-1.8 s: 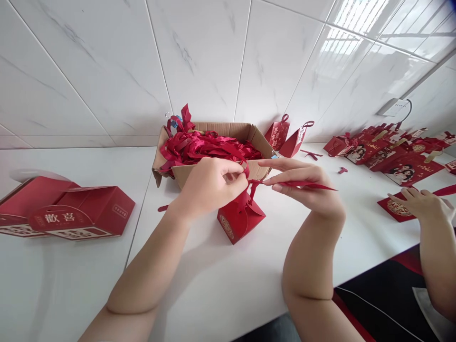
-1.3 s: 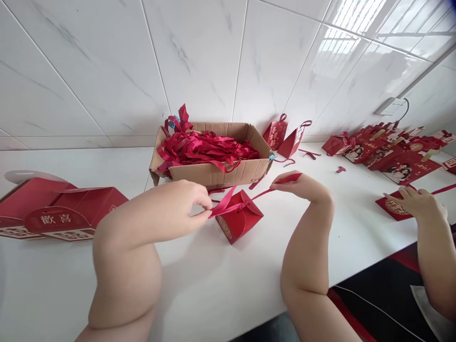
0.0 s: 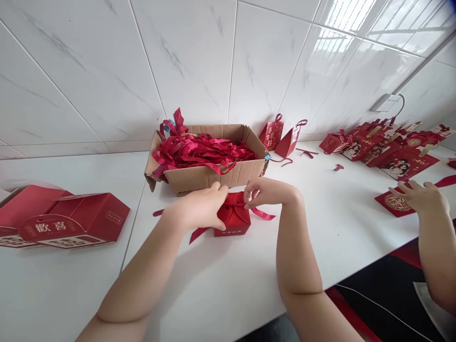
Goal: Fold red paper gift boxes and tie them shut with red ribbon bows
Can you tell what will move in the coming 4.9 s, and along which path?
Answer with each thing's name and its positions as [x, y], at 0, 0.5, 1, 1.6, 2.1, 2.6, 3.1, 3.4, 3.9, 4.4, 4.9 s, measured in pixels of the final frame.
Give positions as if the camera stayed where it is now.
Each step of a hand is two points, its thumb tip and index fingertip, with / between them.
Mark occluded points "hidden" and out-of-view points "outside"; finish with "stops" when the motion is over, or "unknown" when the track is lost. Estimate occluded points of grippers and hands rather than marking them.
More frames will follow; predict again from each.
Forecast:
red satin ribbon: [234, 204] [233, 205] [234, 205] [234, 204] [232, 202] [233, 201] [234, 196] [234, 194] [231, 199] stops
left hand: [227, 228]/[221, 208] [226, 210]/[216, 210] [222, 211]/[212, 211] [219, 209]/[209, 205] [217, 206]/[206, 205] [217, 207]/[206, 206] [217, 210]/[208, 204] [240, 193]/[223, 193] [238, 187]/[231, 193] [239, 188]/[234, 191] [240, 190]/[238, 193]
right hand: [241, 196]/[236, 191] [244, 208]/[244, 206] [245, 208]/[253, 208] [248, 208]/[255, 206] [246, 208]/[256, 203] [248, 199]/[260, 203] [248, 198]/[235, 191] [244, 197]/[233, 188] [235, 201]/[237, 197] [236, 198]/[235, 196] [235, 201]/[234, 192]

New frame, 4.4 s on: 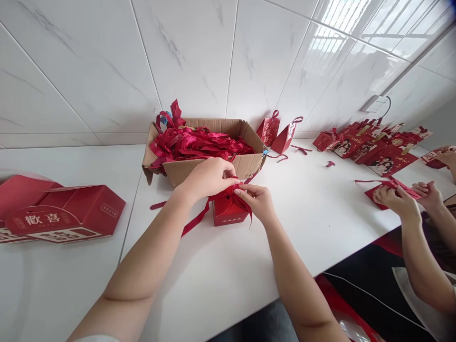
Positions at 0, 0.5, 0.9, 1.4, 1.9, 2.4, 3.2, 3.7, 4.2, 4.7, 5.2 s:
red satin ribbon: [231, 191] [232, 192] [233, 192] [235, 192] [235, 198] [235, 194] [240, 187] [244, 183] [242, 185] stops
left hand: [239, 180]/[234, 184] [240, 182]/[238, 185] [242, 182]/[240, 185] [229, 199]/[222, 195] [228, 200]/[220, 199] [222, 200]/[224, 202] [240, 191]/[237, 186] [239, 190]/[234, 190] [238, 189]/[234, 188] [239, 186]/[236, 184] [242, 188]/[242, 182]
right hand: [235, 190]/[233, 189] [235, 193]/[233, 185] [238, 188]/[236, 186] [239, 193]/[237, 192] [239, 199]/[240, 203] [238, 197]/[233, 196] [239, 192]/[239, 201] [242, 189]/[247, 184] [242, 188]/[239, 189] [242, 189]/[241, 191] [245, 185]/[244, 192]

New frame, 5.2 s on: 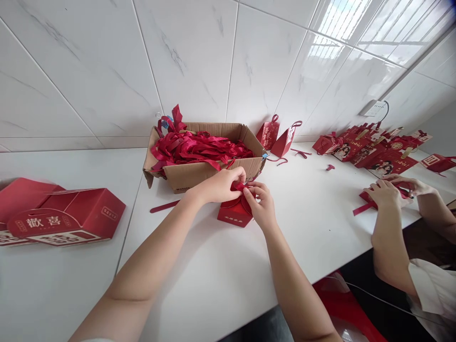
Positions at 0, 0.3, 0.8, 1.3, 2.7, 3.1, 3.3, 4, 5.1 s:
red satin ribbon: [239, 188] [240, 189] [245, 190] [244, 190] [238, 193] [237, 196] [235, 196] stops
left hand: [241, 192]/[241, 186] [242, 191]/[244, 186] [239, 193]/[237, 197] [238, 190]/[237, 195] [229, 191]/[232, 192] [228, 192]/[233, 194] [227, 191]/[232, 190] [223, 191]/[229, 192] [226, 190]/[225, 193]
right hand: [245, 189]/[243, 196] [246, 188]/[242, 197] [247, 187]/[240, 194] [245, 188]/[242, 195] [251, 198]/[248, 194] [249, 195]/[241, 187] [242, 194]/[233, 190] [253, 195]/[232, 194] [254, 200]/[231, 202]

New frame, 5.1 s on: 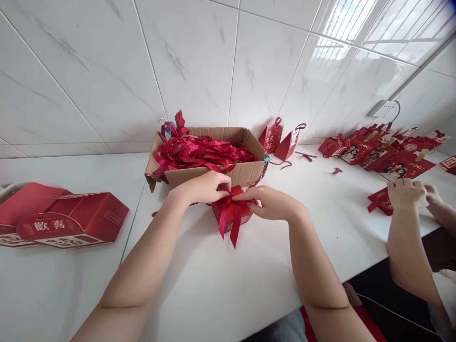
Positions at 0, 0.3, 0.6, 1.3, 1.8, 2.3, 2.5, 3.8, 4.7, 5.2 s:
right hand: [255, 206]/[231, 207] [254, 206]/[234, 206] [253, 210]/[235, 213] [254, 214]/[226, 208] [255, 213]/[227, 206] [253, 213]/[228, 212] [253, 213]/[227, 210] [250, 210]/[234, 213] [252, 193]/[240, 190] [249, 192]/[242, 189]

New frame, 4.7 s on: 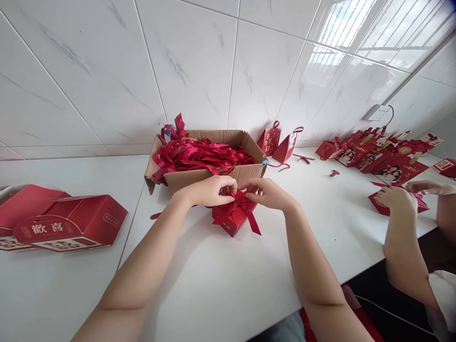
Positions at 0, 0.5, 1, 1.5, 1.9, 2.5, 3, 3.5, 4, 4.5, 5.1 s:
left hand: [233, 200]/[231, 198] [231, 197]/[232, 197] [229, 194]/[228, 191] [226, 194]/[232, 184] [232, 200]/[226, 198] [230, 193]/[220, 200] [226, 194]/[218, 201] [235, 198]/[227, 201] [236, 197]/[227, 197] stops
right hand: [251, 196]/[240, 192] [248, 194]/[241, 191] [254, 205]/[244, 197] [255, 209]/[245, 197] [254, 187]/[248, 189] [254, 199]/[265, 206] [258, 202]/[263, 207] [251, 203]/[246, 200] [250, 202]/[242, 203] [248, 203]/[238, 205] [248, 203]/[240, 207]

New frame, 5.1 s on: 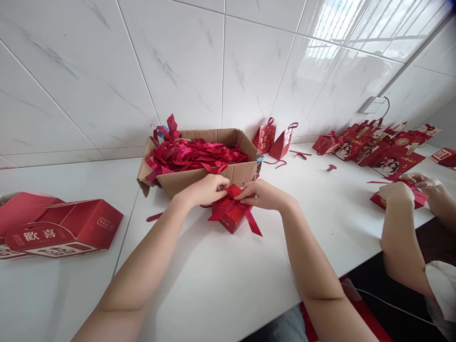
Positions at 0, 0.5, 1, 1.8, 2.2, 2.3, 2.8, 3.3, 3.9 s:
small red gift box: [232, 211] [233, 211] [233, 210] [235, 213] [235, 213] [234, 213] [233, 213] [233, 212] [242, 211]
red satin ribbon: [233, 200] [234, 200] [235, 199] [237, 201] [237, 201] [237, 201] [235, 202] [234, 201] [246, 198]
left hand: [227, 194]/[219, 194] [225, 193]/[219, 195] [228, 199]/[221, 194] [234, 193]/[223, 195] [231, 195]/[223, 198] [231, 195]/[223, 198] [230, 191]/[225, 196] [220, 175]/[213, 176] [174, 166]/[165, 170]
right hand: [243, 202]/[234, 206] [243, 201]/[234, 205] [253, 198]/[240, 195] [245, 199]/[263, 204] [244, 201]/[257, 202] [244, 202]/[258, 202] [246, 205]/[260, 201] [257, 206]/[249, 186] [258, 221]/[239, 181]

